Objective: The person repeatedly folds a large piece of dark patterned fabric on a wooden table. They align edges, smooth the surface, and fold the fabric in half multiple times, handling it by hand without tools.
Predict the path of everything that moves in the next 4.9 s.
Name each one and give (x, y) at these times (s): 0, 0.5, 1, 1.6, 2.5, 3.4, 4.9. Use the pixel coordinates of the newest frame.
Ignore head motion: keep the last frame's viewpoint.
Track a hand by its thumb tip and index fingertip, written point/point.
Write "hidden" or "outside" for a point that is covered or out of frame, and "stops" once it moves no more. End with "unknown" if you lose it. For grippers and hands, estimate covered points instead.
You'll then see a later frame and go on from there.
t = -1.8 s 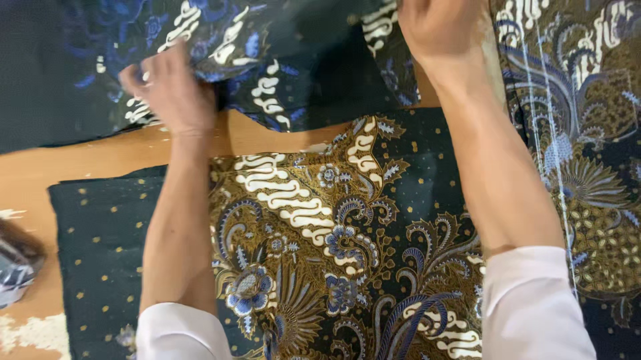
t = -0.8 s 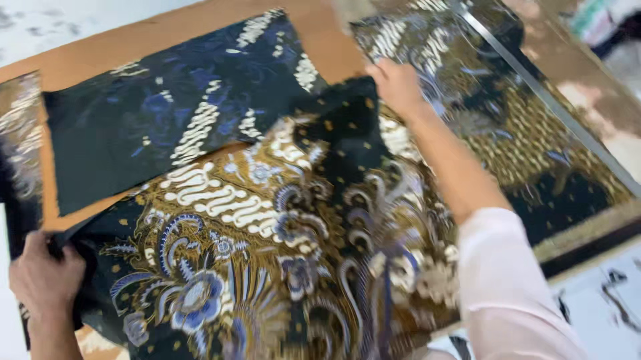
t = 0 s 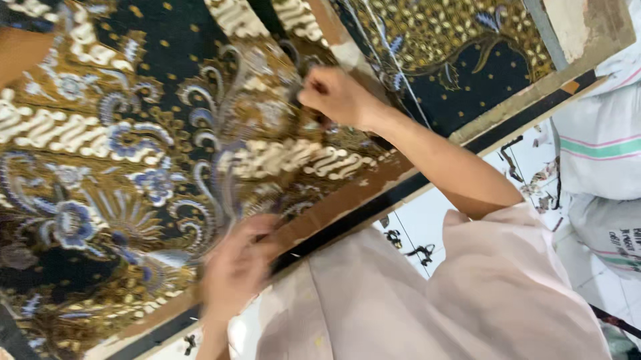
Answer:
dark batik fabric panel with gold and blue pattern: (120, 180) (191, 167) (193, 163) (195, 164) (200, 169) (154, 205) (134, 211)
left hand: (266, 250)/(264, 219) (347, 169)/(347, 161) (365, 161)/(360, 155) (370, 157)/(366, 154) (377, 156)/(371, 153) (248, 287)/(253, 278) (177, 292)/(181, 288)
right hand: (302, 99)/(312, 102) (377, 121)/(375, 120) (390, 131)/(382, 129) (384, 143)/(380, 146) (386, 144)/(378, 144) (287, 235)/(280, 227) (218, 276)/(216, 277)

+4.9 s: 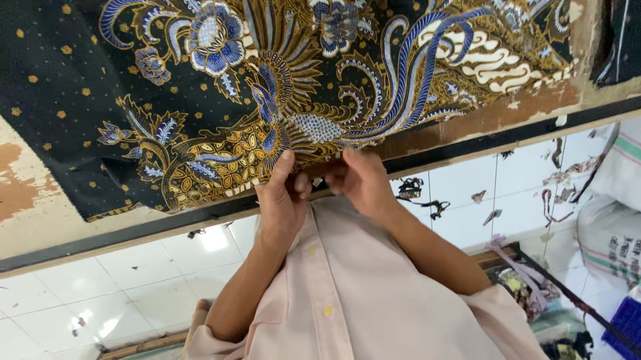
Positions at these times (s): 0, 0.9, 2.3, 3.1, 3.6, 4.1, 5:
dark batik fabric panel with gold and blue pattern: (270, 30) (269, 31) (201, 63) (221, 75) (221, 79) (234, 74) (228, 46)
left hand: (285, 156)/(286, 153) (308, 152)/(314, 161) (25, 231)/(16, 212) (92, 235)/(93, 222) (90, 233)/(87, 216) (102, 230)/(87, 209) outside
right hand: (341, 155)/(330, 155) (330, 149)/(323, 152) (224, 231)/(222, 227) (131, 222)/(128, 218) (132, 227)/(131, 221) (141, 221)/(143, 225) outside

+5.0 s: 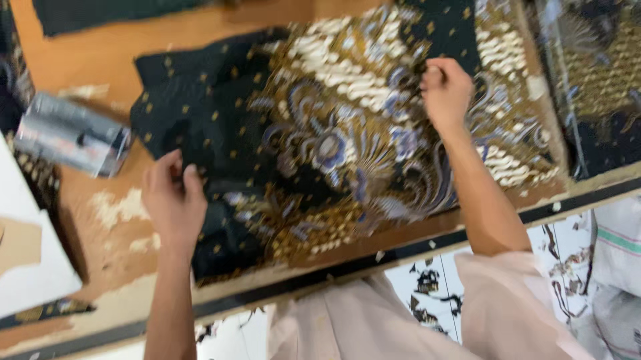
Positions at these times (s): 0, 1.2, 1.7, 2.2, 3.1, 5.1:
dark batik fabric panel with gold and blue pattern: (351, 135) (333, 112) (340, 106) (341, 101) stops
left hand: (189, 168)/(176, 156) (135, 28)/(119, 23) (120, 11)/(104, 2) (184, 107)/(165, 79) (223, 76)/(211, 51) (385, 40)/(369, 13)
right hand: (431, 65)/(427, 64) outside unknown

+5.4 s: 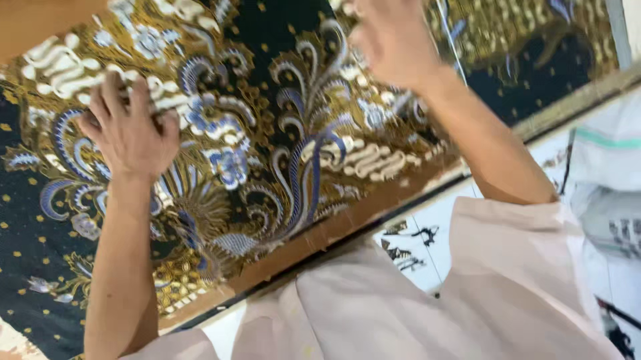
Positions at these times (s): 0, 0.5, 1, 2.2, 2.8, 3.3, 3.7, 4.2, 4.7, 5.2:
left hand: (174, 118)/(145, 79) (230, 191)/(215, 157) (242, 266)/(226, 244) (219, 281)/(211, 273) (181, 226)/(153, 212) (44, 134)/outside outside outside (231, 268)/(207, 242) (190, 310)/(181, 300)
right hand: (369, 41)/(364, 15) (334, 160)/(328, 131) (292, 179)/(280, 150) (261, 261)/(239, 256) (222, 197)/(200, 187) (152, 57)/(119, 29) outside (204, 105)/(191, 71) (247, 229)/(222, 211) (228, 283)/(220, 282)

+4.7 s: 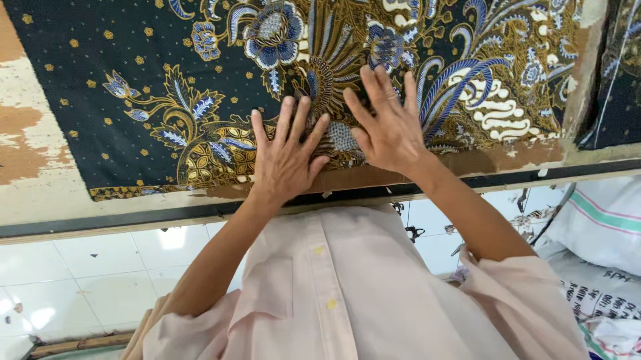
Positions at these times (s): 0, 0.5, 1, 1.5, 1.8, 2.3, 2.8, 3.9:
left hand: (326, 157)/(323, 115) (262, 179)/(259, 163) (247, 200)/(243, 186) (236, 195)/(240, 185) (223, 197)/(223, 182) (127, 232)/(122, 224) (119, 158)/(88, 119) (341, 100)/(369, 51)
right hand: (358, 127)/(352, 92) (360, 158)/(357, 151) (279, 181)/(285, 179) (289, 188)/(281, 183) (290, 186)/(281, 181) (223, 169)/(198, 136) (196, 169)/(171, 133) (406, 70)/(415, 17)

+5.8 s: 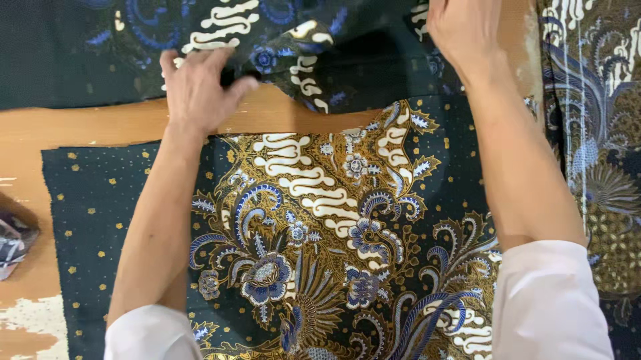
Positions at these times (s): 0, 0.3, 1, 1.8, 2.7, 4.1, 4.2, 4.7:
dark batik fabric panel with gold and blue pattern: (245, 35) (238, 33) (286, 292) (342, 290) (369, 304) (389, 320) (380, 314) (373, 312)
left hand: (240, 81)/(224, 56) (120, 98)/(123, 77) (84, 179)/(58, 182) outside outside/(460, 352) outside/(481, 349) outside/(482, 354) outside

